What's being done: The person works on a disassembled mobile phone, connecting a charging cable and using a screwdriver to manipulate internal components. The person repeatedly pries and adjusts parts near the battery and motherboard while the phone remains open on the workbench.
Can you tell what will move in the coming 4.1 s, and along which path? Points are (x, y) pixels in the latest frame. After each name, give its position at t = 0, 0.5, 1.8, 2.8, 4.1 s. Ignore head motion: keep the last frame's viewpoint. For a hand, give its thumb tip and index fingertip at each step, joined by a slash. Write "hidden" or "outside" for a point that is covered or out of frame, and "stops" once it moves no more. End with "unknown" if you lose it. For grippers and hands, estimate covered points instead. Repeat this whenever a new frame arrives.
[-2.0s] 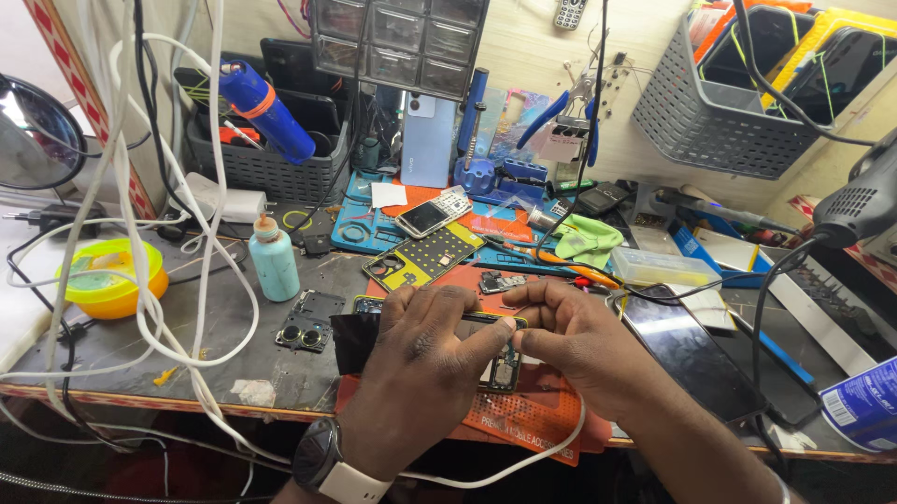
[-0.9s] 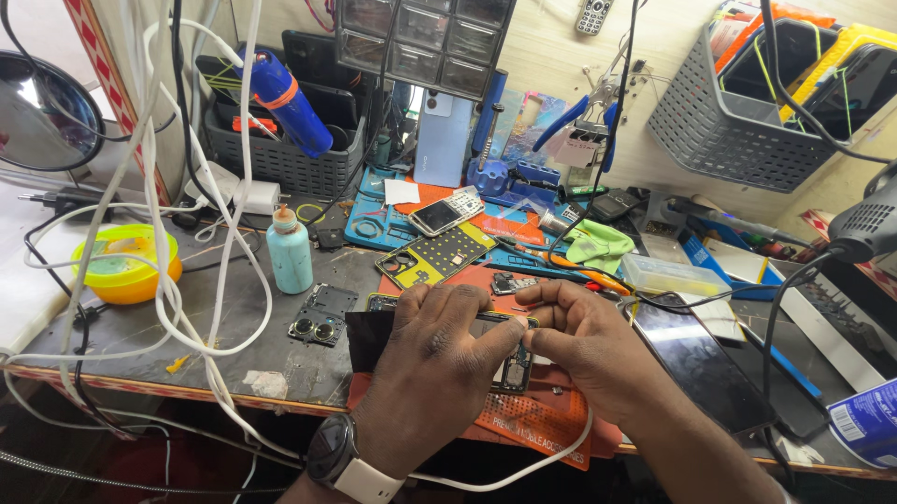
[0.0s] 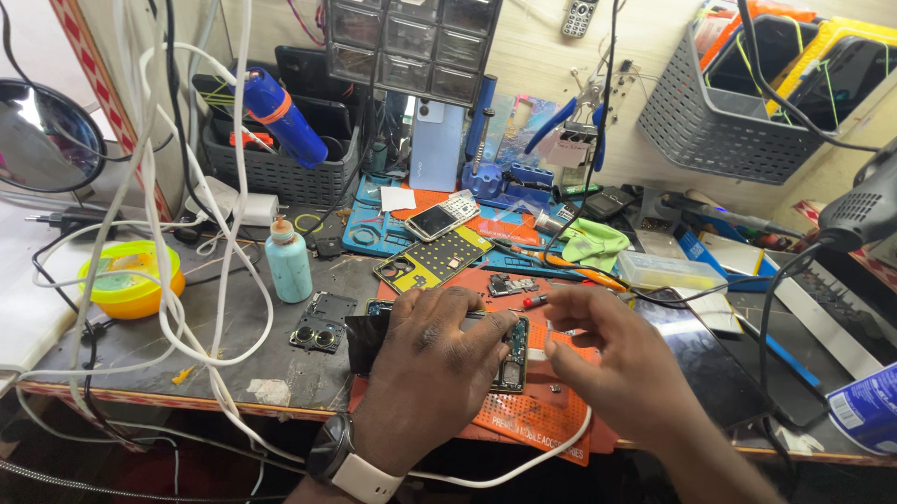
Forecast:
opened yellow-framed smartphone: (460, 349) (468, 346) (450, 322) (441, 322) (447, 326)
white charging cable: (547, 455) (547, 455) (547, 455) (544, 426) (553, 425)
left hand: (503, 355)/(507, 320) (509, 351)/(512, 307) (489, 304)/(474, 282) (487, 303)/(472, 286) (496, 297)/(475, 292)
right hand: (547, 343)/(550, 303) (537, 384)/(557, 336) (505, 344)/(519, 296) (503, 332)/(511, 319) (501, 336)/(512, 327)

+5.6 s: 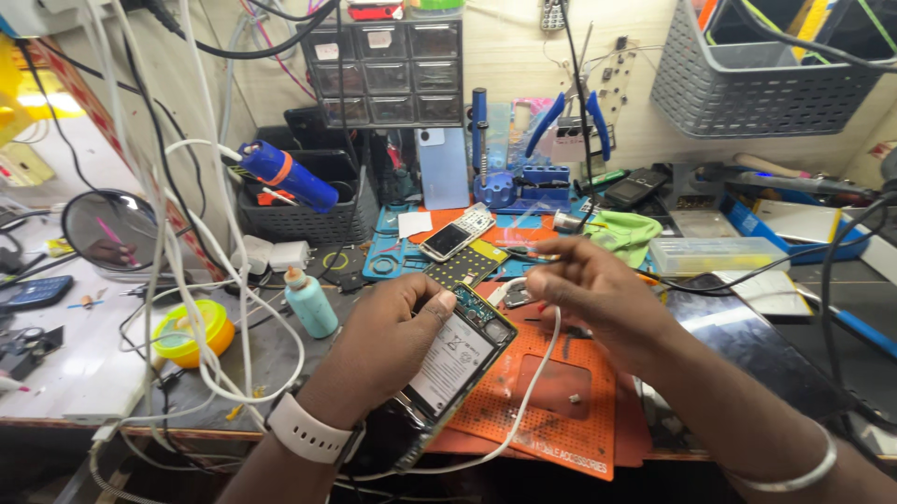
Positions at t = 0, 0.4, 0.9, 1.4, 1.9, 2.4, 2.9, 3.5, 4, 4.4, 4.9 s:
opened yellow-framed smartphone: (446, 367) (459, 422) outside outside outside outside outside stops
white charging cable: (526, 399) (524, 411) (519, 396) (518, 405) (519, 405) (530, 414) (542, 428) stops
left hand: (451, 301)/(445, 314) (444, 349)/(444, 368) outside/(439, 484) outside outside outside outside outside stops
right hand: (538, 279)/(534, 255) (542, 383)/(556, 357) outside/(519, 477) outside/(507, 490) outside/(517, 497) outside outside outside outside outside outside

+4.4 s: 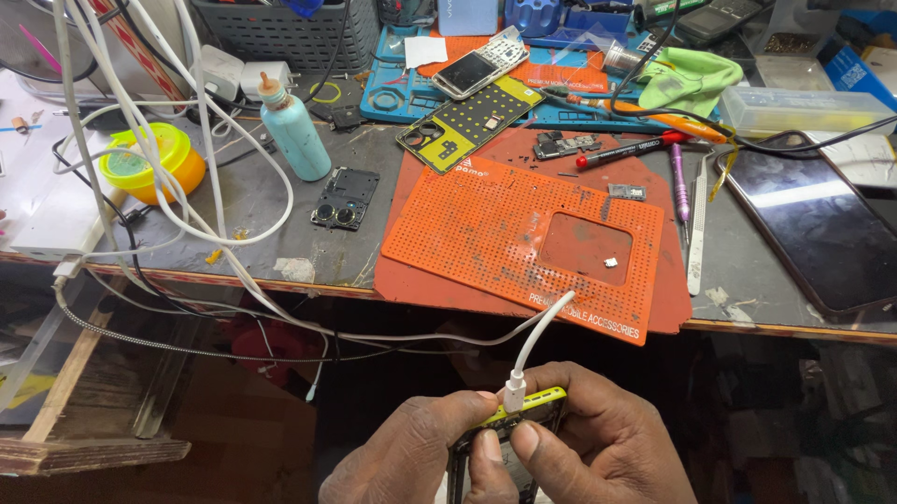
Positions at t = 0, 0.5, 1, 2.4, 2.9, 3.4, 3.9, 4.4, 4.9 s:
opened yellow-framed smartphone: (512, 456) (515, 458) (517, 459) (539, 386) (514, 368) (486, 348) (488, 450) (484, 453) (510, 395)
white charging cable: (568, 295) (572, 298) (575, 297) (571, 297) (522, 261) (460, 215) (514, 264) (508, 261) (545, 212)
left hand: (493, 414)/(487, 388) (494, 418)/(492, 396) (499, 418)/(496, 397) (192, 268)/(196, 243) outside (387, 340)/(399, 296) (453, 423)/(458, 384) (452, 416)/(454, 374) (470, 422)/(491, 382)
right hand: (526, 430)/(501, 406) (527, 433)/(510, 411) (527, 430)/(508, 414) (521, 386)/(515, 358) unknown

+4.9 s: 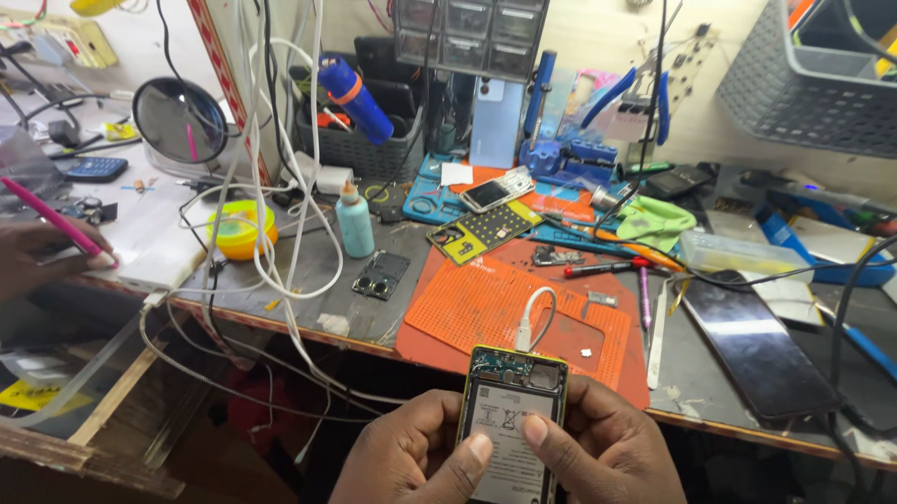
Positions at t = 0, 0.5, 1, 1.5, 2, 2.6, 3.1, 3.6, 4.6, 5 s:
opened yellow-framed smartphone: (510, 434) (447, 418) (488, 305) (475, 295) (487, 309) (488, 313) (493, 307) (495, 297) (495, 303) (490, 305)
white charging cable: (545, 291) (570, 367) (471, 434) (512, 454) (505, 432) (505, 461) stops
small black phone speaker cover: (558, 256) (558, 256) (558, 256) (558, 256) (558, 256) (558, 256) (549, 249) (569, 303) (531, 338) (498, 352)
left hand: (481, 440)/(497, 421) (454, 382)/(479, 391) (425, 271)/(489, 282) (460, 280)/(467, 263) (463, 299)/(449, 298) (456, 301)/(445, 302) (458, 283)/(453, 274) (488, 380)/(488, 333) (479, 393)/(488, 317) (476, 393)/(478, 339)
right hand: (540, 431)/(527, 395) (542, 433)/(548, 375) (537, 373)/(551, 345) (637, 340)/(663, 318) (580, 366)/(592, 340) (569, 257)/(569, 238) (556, 257)/(556, 243) (588, 312)/(585, 298) (561, 364)/(547, 340) (529, 366)/(512, 352)

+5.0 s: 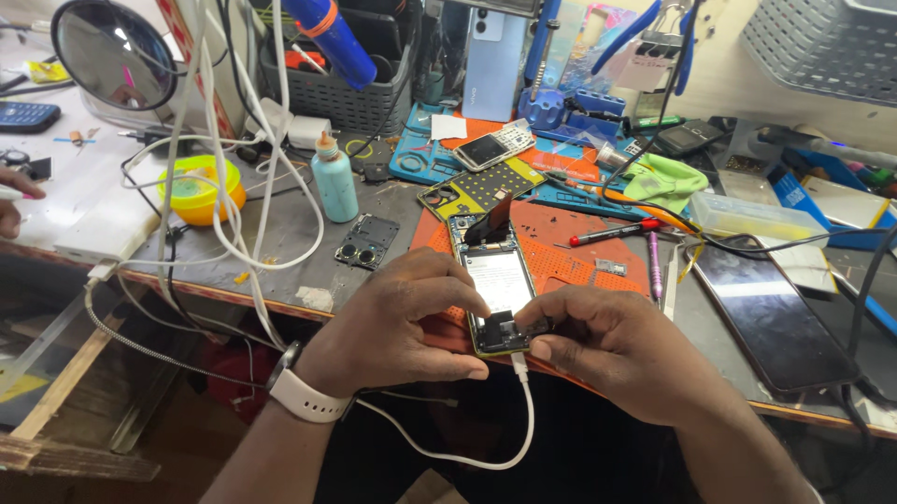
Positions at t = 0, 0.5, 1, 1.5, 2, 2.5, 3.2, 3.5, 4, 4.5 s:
left hand: (478, 380)/(479, 319) (478, 375)/(476, 343) (479, 379)/(473, 350) (484, 375)/(470, 354) (483, 368)/(476, 351) (485, 367)/(479, 347) (483, 373)/(465, 358) (480, 371)/(461, 359) (484, 367)/(468, 360) (483, 368)/(470, 362)
right hand: (535, 347)/(515, 330) (530, 357)/(515, 338) (551, 359)/(535, 343) (556, 383)/(525, 349) (548, 369)/(522, 340) (545, 369)/(511, 341) (546, 369)/(522, 348) (536, 360)/(526, 339) (567, 359)/(570, 326) (555, 364)/(553, 343)

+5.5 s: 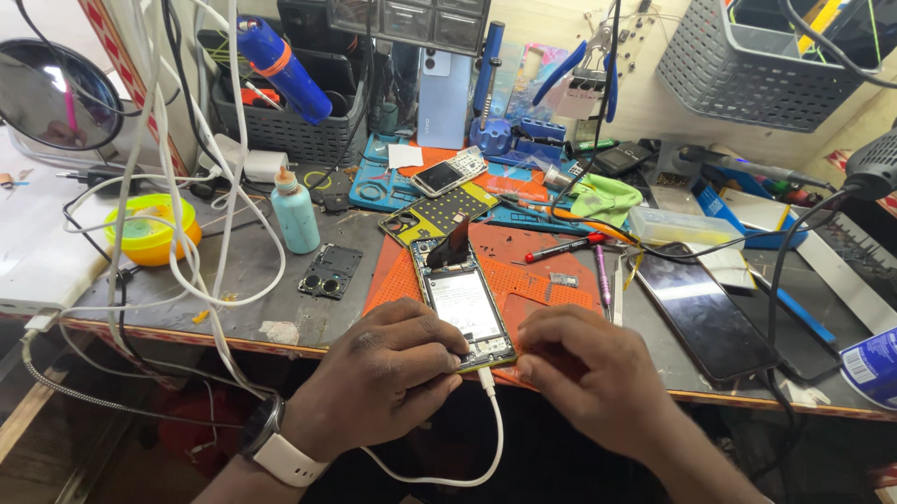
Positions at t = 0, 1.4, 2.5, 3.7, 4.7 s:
right hand: (523, 366)/(526, 341) (522, 366)/(520, 355) (505, 355)/(509, 343) (512, 370)/(514, 352) (518, 357)/(521, 350)

